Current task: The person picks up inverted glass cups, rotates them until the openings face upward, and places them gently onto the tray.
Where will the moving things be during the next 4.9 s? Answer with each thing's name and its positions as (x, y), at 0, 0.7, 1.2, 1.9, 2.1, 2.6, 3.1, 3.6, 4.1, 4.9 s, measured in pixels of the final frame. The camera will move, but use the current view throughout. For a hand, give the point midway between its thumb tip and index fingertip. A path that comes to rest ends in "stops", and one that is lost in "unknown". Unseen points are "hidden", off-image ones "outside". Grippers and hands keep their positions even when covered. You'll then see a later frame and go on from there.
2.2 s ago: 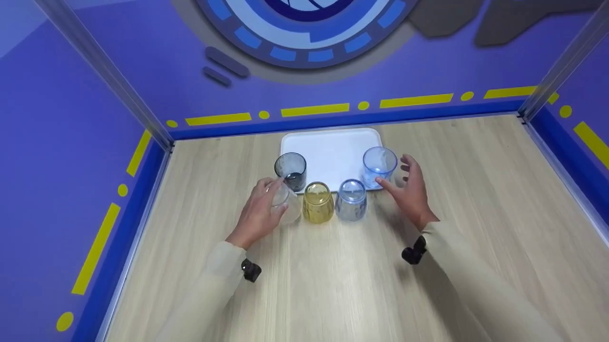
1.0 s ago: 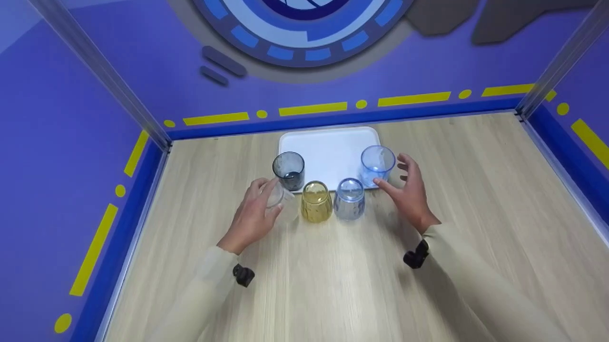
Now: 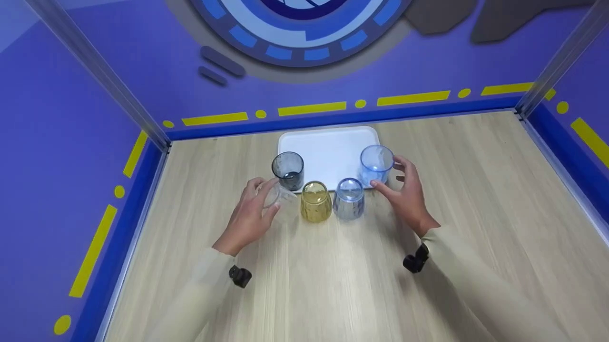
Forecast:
clear colorless glass cup: (281, 198) (282, 197) (283, 197) (287, 194) (289, 193) (291, 192) (295, 189) (298, 189) (300, 188) (305, 186)
left hand: (283, 194) (282, 194) (283, 193) (288, 190) (289, 190) (292, 188) (294, 187) (297, 186) (296, 184) (300, 182)

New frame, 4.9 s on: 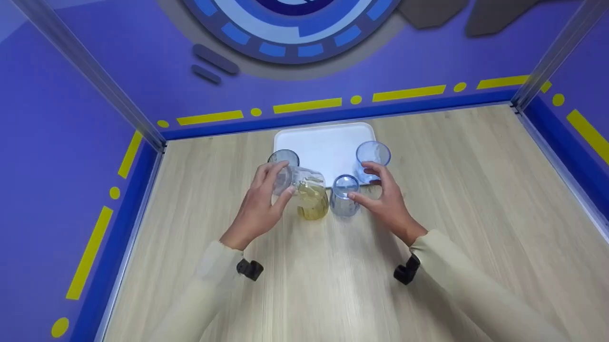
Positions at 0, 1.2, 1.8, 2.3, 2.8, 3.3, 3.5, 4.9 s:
clear colorless glass cup: (300, 183) (306, 182) (309, 182) (311, 183) (314, 183) (318, 184) (320, 184) (325, 185)
left hand: (295, 179) (299, 176) (300, 175) (302, 175) (303, 175) (306, 175) stops
right hand: (358, 182) (354, 186) (353, 187) (350, 190) (349, 191) stops

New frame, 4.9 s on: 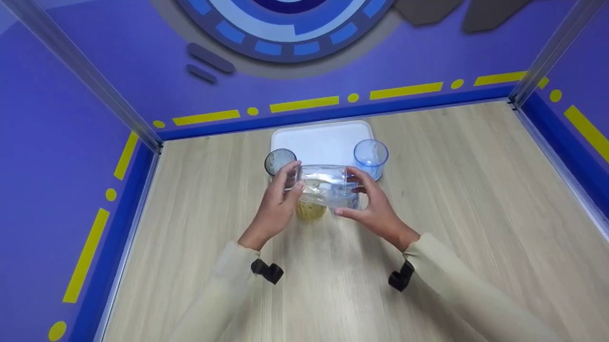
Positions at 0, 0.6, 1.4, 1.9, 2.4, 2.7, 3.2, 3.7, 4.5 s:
clear colorless glass cup: (323, 184) (323, 185) (325, 185) (328, 186) (329, 185) (333, 186) (335, 188) (336, 190) (337, 195)
left hand: (305, 176) (305, 176) (306, 176) (308, 178) (309, 178) (310, 179) (311, 179) (312, 180) (326, 190)

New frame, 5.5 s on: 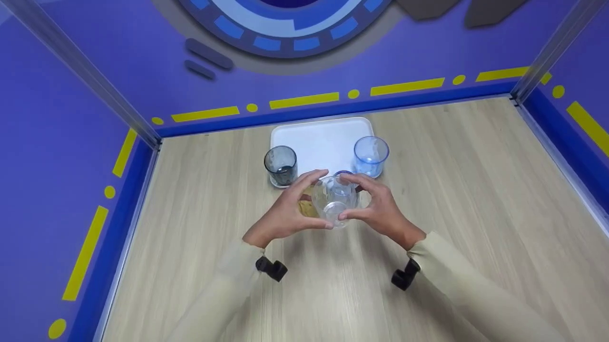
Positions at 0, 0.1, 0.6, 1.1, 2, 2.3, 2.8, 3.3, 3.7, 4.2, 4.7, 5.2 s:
clear colorless glass cup: (335, 199) (335, 200) (333, 202) (332, 204) (331, 204) (332, 203) (331, 203) (329, 200) (327, 196) (327, 190) (326, 184) (324, 177)
left hand: (334, 201) (334, 202) (335, 204) (336, 204) (336, 205) (335, 205) (335, 204) (334, 202) (332, 197) (331, 191) (330, 185) (329, 178)
right hand: (342, 200) (341, 200) (340, 202) (339, 203) (339, 203) (339, 202) (343, 195) (348, 190) (350, 189) (352, 189) (358, 184) (358, 187)

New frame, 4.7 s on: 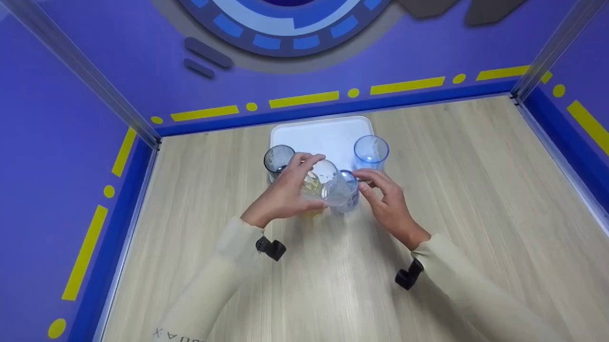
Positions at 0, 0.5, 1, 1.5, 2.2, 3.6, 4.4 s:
clear colorless glass cup: (325, 183) (324, 176) (323, 170) (322, 164) (321, 154) (321, 141) (319, 140)
left hand: (330, 184) (329, 177) (328, 170) (328, 164) (329, 154) (330, 142) (327, 141)

